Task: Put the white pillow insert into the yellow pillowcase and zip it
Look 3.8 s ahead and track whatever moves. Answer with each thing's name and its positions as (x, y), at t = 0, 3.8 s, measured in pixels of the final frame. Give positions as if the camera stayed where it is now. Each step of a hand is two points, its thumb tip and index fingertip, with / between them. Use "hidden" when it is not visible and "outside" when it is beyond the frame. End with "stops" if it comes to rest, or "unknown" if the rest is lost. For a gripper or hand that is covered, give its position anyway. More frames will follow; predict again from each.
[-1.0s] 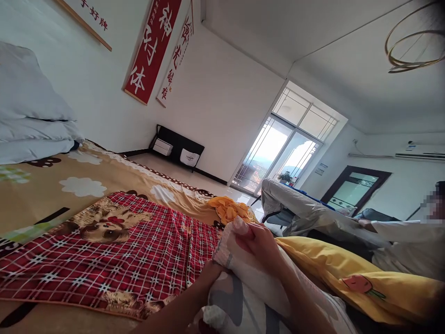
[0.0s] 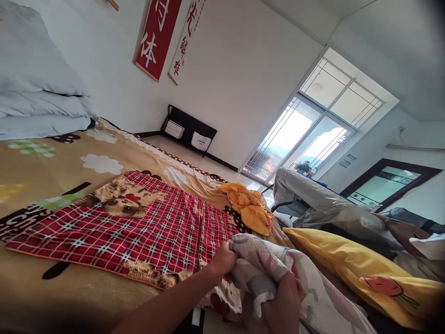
white patterned pillow insert: (296, 288) (244, 243)
red plaid pillowcase: (143, 232) (122, 225)
left hand: (242, 257)/(244, 247) (194, 210)/(193, 215)
right hand: (263, 284)/(269, 265) (213, 217)/(211, 215)

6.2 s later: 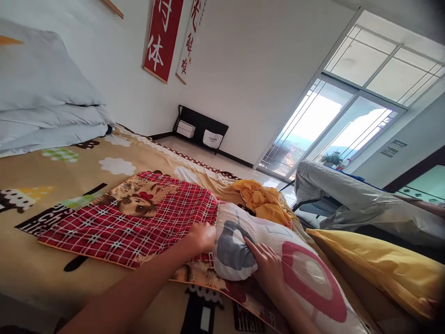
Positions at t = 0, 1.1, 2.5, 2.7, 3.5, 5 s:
white patterned pillow insert: (285, 267) hidden (257, 270) (257, 269) (286, 264) (274, 266)
red plaid pillowcase: hidden (141, 216) (141, 221) (144, 220) (156, 234) (155, 227)

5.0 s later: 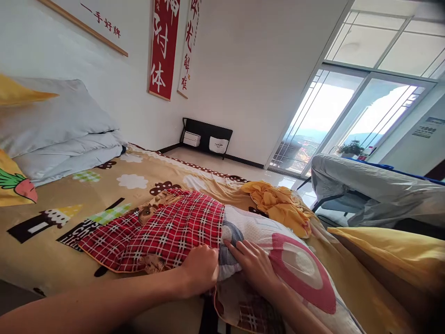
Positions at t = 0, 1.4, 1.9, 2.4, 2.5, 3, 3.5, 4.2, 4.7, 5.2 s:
white patterned pillow insert: (285, 267) (255, 272) (264, 274) (257, 272) (258, 273) (261, 277) (258, 276) (253, 272) (254, 262) (246, 262)
red plaid pillowcase: (167, 234) (166, 239) (165, 244) (164, 240) (164, 240) (164, 237) (162, 238) (165, 236) (168, 234) (164, 230)
left hand: (215, 263)/(214, 264) (204, 316)/(196, 310) (223, 212)/(218, 208) (239, 206)/(232, 207) (240, 209)/(235, 209) (222, 234)/(218, 234) (226, 216)/(223, 217) unknown
right hand: (240, 253)/(225, 241) (235, 215)/(236, 213) (234, 224)/(236, 227) (228, 223)/(226, 221) (228, 221)/(227, 221) (265, 235)/(263, 219) (240, 232)/(240, 235) (246, 319)/(232, 295) (226, 259)/(218, 256) (265, 296)/(253, 265)

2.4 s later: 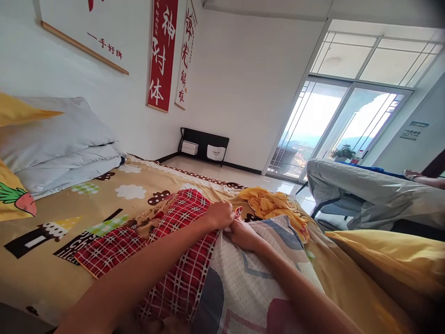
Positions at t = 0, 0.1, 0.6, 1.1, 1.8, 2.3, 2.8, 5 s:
white patterned pillow insert: (254, 278) (255, 280) (258, 284) (254, 282) (250, 278) (250, 268) (242, 268) (228, 285)
red plaid pillowcase: (161, 249) (161, 249) (161, 246) (159, 248) (163, 245) (165, 242) (161, 239) (151, 248)
left hand: (234, 212)/(228, 214) (235, 215)/(231, 215) (218, 240)/(214, 241) (222, 222)/(220, 223) unknown
right hand: (224, 230)/(222, 228) (225, 228)/(224, 228) (260, 241)/(258, 225) (236, 238)/(237, 241) (244, 327)/(229, 303) (223, 266)/(215, 263) (263, 303)/(249, 271) (222, 239)/(222, 239)

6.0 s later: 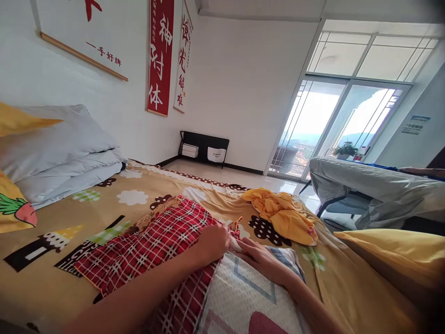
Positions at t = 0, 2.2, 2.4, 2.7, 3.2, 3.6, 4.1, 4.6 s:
white patterned pillow insert: (240, 295) (238, 257) (240, 251) (237, 247) (230, 254) (235, 249) (228, 254) hidden
red plaid pillowcase: (160, 255) hidden (185, 221) (183, 221) (179, 225) (181, 225) (176, 227) (171, 222)
right hand: (241, 255)/(233, 246) (220, 273)/(209, 254) (218, 261)/(210, 254) (216, 246)/(209, 247) (222, 283)/(221, 255) (232, 269)/(219, 254) (215, 266)/(212, 260) unknown

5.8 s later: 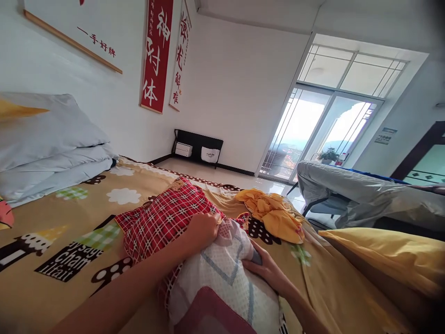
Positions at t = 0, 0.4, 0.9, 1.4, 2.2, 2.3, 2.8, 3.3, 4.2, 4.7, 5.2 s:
white patterned pillow insert: (219, 278) (211, 279) (221, 273) (214, 266) (218, 257) (219, 253) (214, 264) (217, 254) (207, 276) (201, 285) (193, 286)
red plaid pillowcase: (167, 227) (168, 222) (166, 223) (165, 225) (163, 224) (163, 224) (162, 224) (163, 225) (159, 225) (151, 229) (153, 227)
left hand: (217, 222)/(215, 224) (220, 219)/(216, 221) (195, 239)/(194, 239) (212, 237)/(210, 243) (190, 256)/(189, 257) (195, 253)/(193, 256) (188, 258)/(186, 258) (193, 249)/(190, 252) (181, 282)/(180, 285) (192, 219)/(192, 216) (207, 229)/(207, 229)
right hand: (244, 258)/(241, 234) (218, 248)/(214, 240) (267, 273)/(256, 264) (224, 264)/(221, 250) (209, 257)/(200, 242) (210, 249)/(201, 243) (203, 290)/(201, 250) (219, 266)/(210, 238) (220, 230)/(218, 223) (209, 246)/(202, 236) (201, 241)/(197, 237)

